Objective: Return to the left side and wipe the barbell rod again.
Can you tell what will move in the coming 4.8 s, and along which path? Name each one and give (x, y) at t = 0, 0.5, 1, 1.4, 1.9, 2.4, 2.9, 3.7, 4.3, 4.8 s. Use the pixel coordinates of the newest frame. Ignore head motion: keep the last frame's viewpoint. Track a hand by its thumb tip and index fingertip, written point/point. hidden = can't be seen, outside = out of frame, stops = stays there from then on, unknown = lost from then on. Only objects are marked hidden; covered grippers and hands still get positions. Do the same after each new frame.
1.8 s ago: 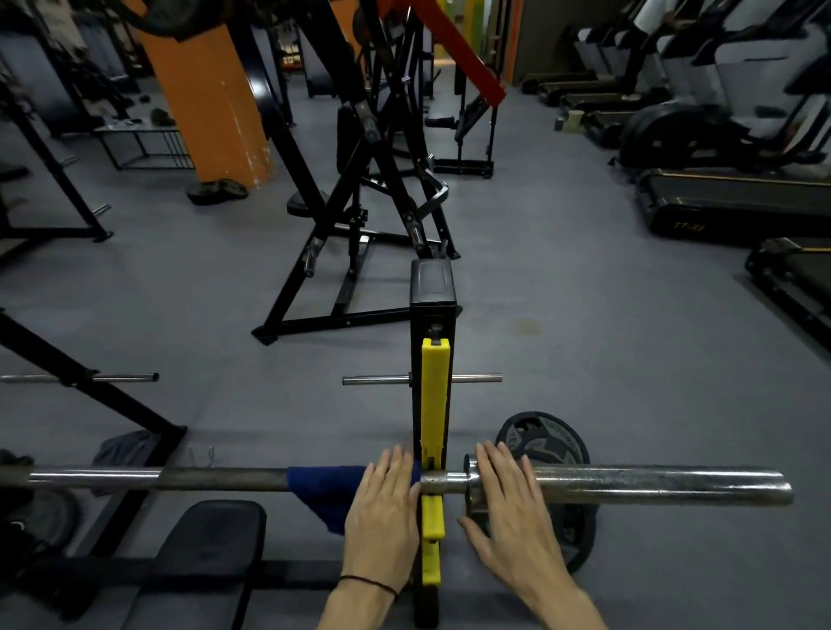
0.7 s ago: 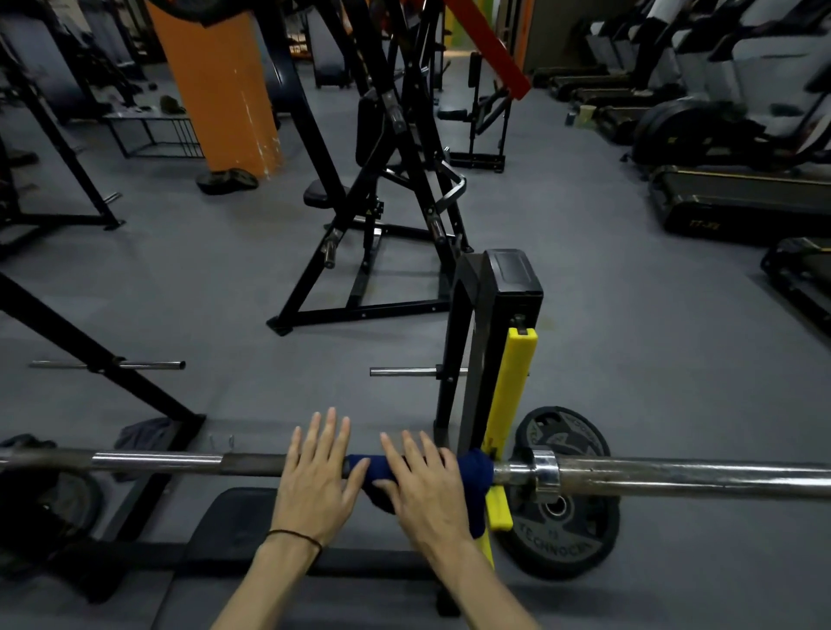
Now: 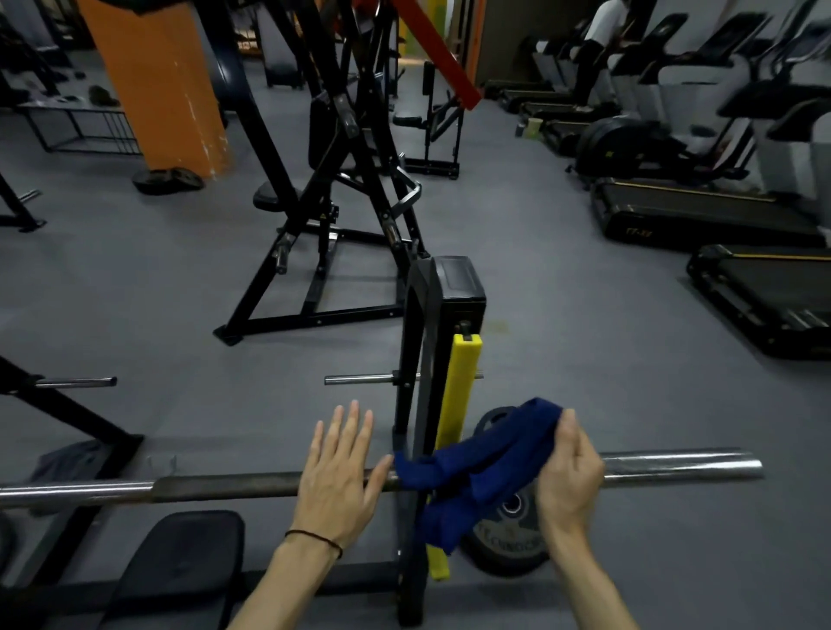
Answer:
blue cloth: (487, 468) (582, 457) (592, 465) (588, 473) (617, 476) (636, 486) (595, 477) (635, 483) (576, 474) (610, 467)
left hand: (386, 454)/(368, 416) (437, 455)/(412, 419) (444, 480)/(415, 442) (460, 483)/(423, 452) (477, 484)/(424, 450) (487, 486)/(423, 455) (485, 486)/(424, 456) (496, 544)/(496, 457) (502, 526)/(500, 454) (505, 527)/(490, 452)
right hand: (570, 410)/(543, 446) (509, 436)/(493, 424) (530, 481)/(528, 450) (535, 501)/(535, 455) (562, 486)/(565, 448) (549, 474)/(557, 444) (504, 492)/(517, 447) (546, 475)/(547, 441) (514, 492)/(515, 443) (559, 474)/(555, 436)

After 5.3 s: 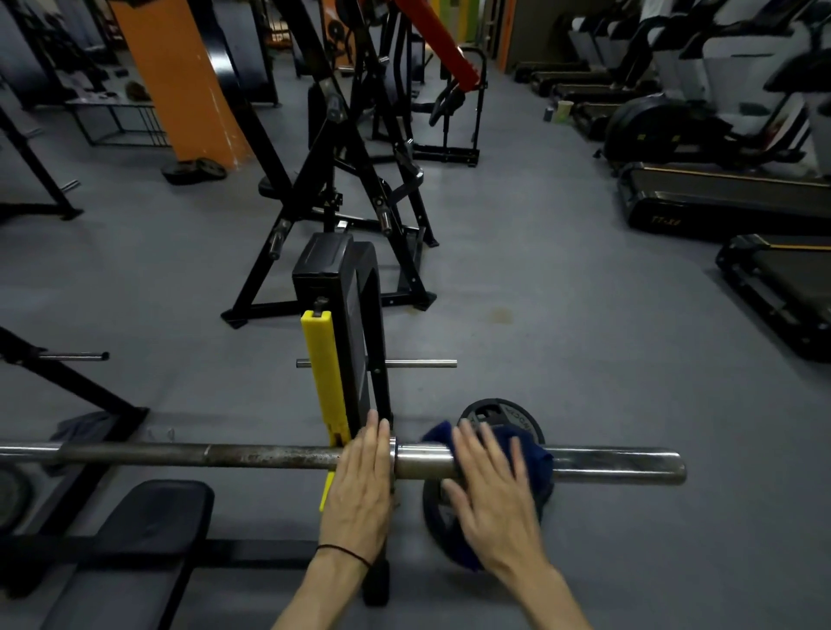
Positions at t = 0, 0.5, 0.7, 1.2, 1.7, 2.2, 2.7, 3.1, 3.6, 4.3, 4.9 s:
blue cloth: (500, 468) (535, 467) (495, 462) (484, 455) (489, 453) (497, 461) (496, 471) (499, 469) (515, 464) (478, 470) (540, 470)
left hand: (369, 489)/(373, 425) (396, 500)/(382, 425) (400, 507)/(383, 415) (399, 486)/(390, 424) (415, 441)/(396, 407) (412, 446)/(392, 397) (395, 485)/(384, 425) (378, 506)/(378, 440) (415, 513)/(385, 430) (406, 530)/(385, 436) (419, 512)/(391, 435)
right hand: (450, 471)/(460, 426) (480, 466)/(498, 428) (398, 478)/(423, 431) (397, 472)/(404, 428) (416, 476)/(419, 431) (459, 480)/(468, 431) (463, 474)/(478, 432) (463, 478)/(485, 435) (415, 484)/(443, 435) (485, 474)/(498, 434) (454, 459)/(472, 429)

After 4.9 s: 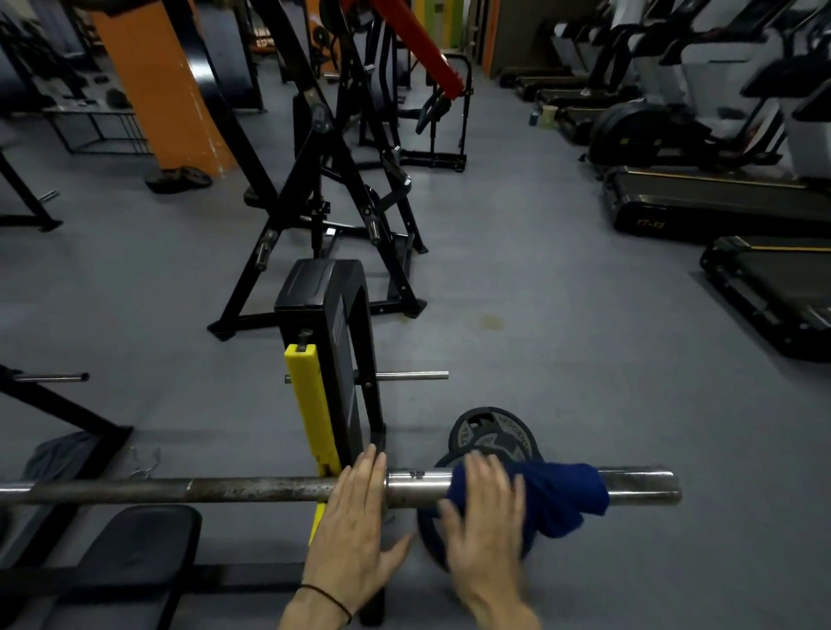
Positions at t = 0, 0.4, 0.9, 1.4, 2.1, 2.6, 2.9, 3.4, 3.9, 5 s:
blue cloth: (535, 496) (537, 491) (525, 491) (489, 491) (490, 492) (514, 488) (482, 496) (506, 497) (513, 497) (489, 488)
left hand: (413, 543)/(382, 461) (412, 532)/(381, 459) (409, 532)/(381, 461) (398, 531)/(382, 462) (410, 527)/(379, 456) (400, 527)/(378, 456) (399, 527)/(379, 454) (400, 529)/(379, 455) (397, 525)/(392, 462) (404, 533)/(384, 452)
right hand: (447, 488)/(465, 454) (475, 480)/(485, 449) (421, 499)/(443, 457) (374, 531)/(398, 474) (475, 498)/(490, 458) (425, 502)/(450, 458) (480, 497)/(492, 457) (468, 492)/(488, 456) (419, 505)/(447, 459) (496, 497)/(509, 457)

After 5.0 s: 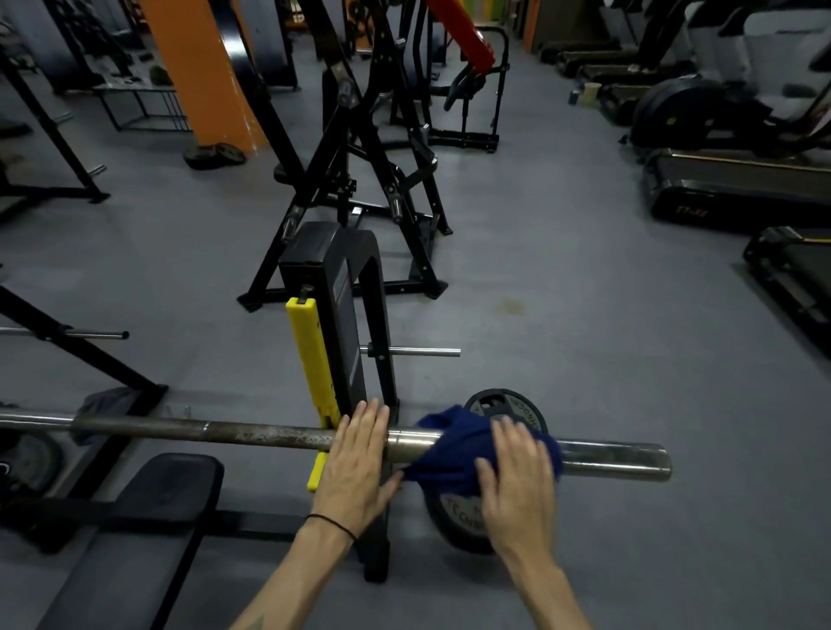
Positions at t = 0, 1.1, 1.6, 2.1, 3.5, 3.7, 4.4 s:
blue cloth: (478, 449) (480, 458) (479, 458) (528, 451) (497, 455) (572, 463) (546, 460)
left hand: (396, 485)/(382, 411) (394, 482)/(382, 417) (417, 453)/(386, 421) (406, 440)/(392, 418) (414, 441)/(406, 426) (417, 438)/(407, 428) (420, 416)/(398, 441)
right hand: (483, 457)/(500, 423) (401, 479)/(422, 428) (475, 460)/(492, 421) (521, 450)/(543, 423) (483, 478)/(495, 432) (504, 456)/(540, 428) (537, 458)/(561, 426)

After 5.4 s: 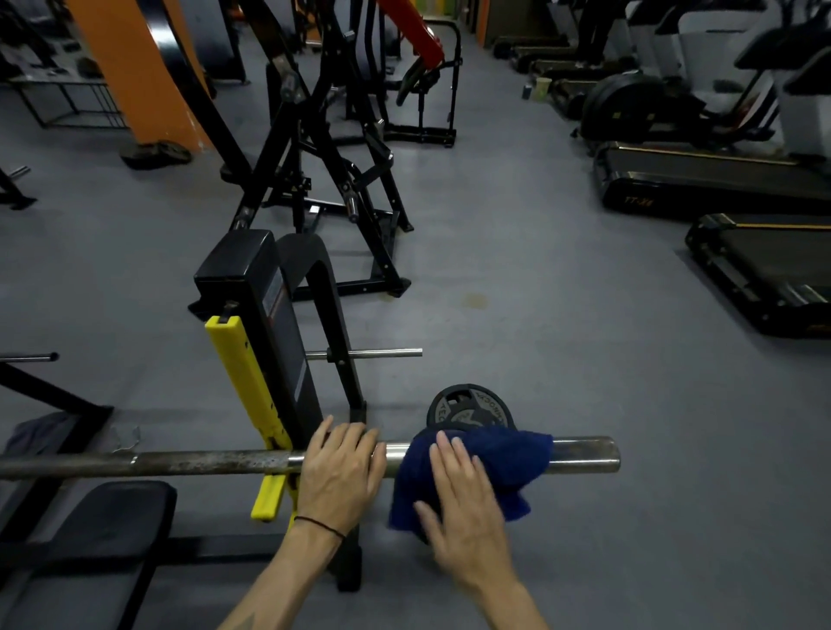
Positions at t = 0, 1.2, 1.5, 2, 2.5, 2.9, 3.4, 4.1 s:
blue cloth: (470, 470) (472, 466) (530, 468) (468, 462) (497, 468) (503, 463) (543, 463) (482, 466)
left hand: (378, 442)/(371, 435) (384, 437)/(377, 442) (391, 439)/(379, 444) (394, 439)/(387, 442) (417, 433)/(399, 452) (412, 429)/(400, 447) (425, 436)/(408, 441) (418, 406)/(401, 436)
right hand: (420, 494)/(439, 441) (405, 494)/(429, 440) (432, 472)/(469, 432) (427, 494)/(441, 441) (510, 465)/(525, 428) (516, 474)/(531, 435) (507, 469)/(538, 432) (480, 490)/(489, 441)

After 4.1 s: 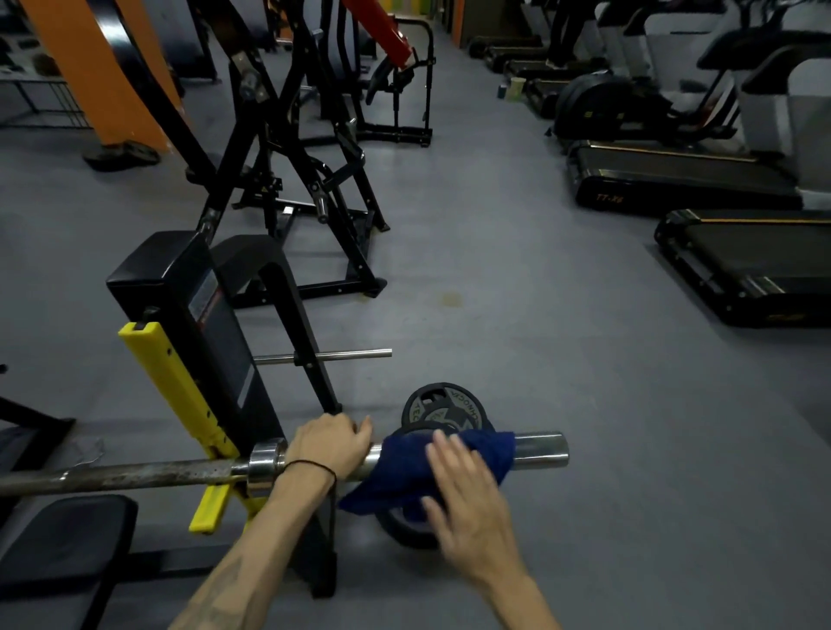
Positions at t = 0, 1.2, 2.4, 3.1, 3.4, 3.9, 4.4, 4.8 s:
blue cloth: (431, 468) (467, 465) (507, 461) (522, 463) (546, 457) (528, 460) (509, 459) (532, 462)
left hand: (367, 409)/(352, 441) (392, 435)/(390, 446) (403, 414)/(398, 446) (439, 440)/(429, 436) (421, 441)/(406, 438) (426, 427)/(413, 457) (427, 420)/(415, 450) (429, 443)/(408, 424)
right hand: (429, 492)/(438, 441) (437, 519)/(431, 445) (467, 507)/(470, 432) (443, 528)/(468, 442) (504, 492)/(545, 429) (458, 512)/(488, 434) (441, 529)/(458, 449) (456, 512)/(478, 444)

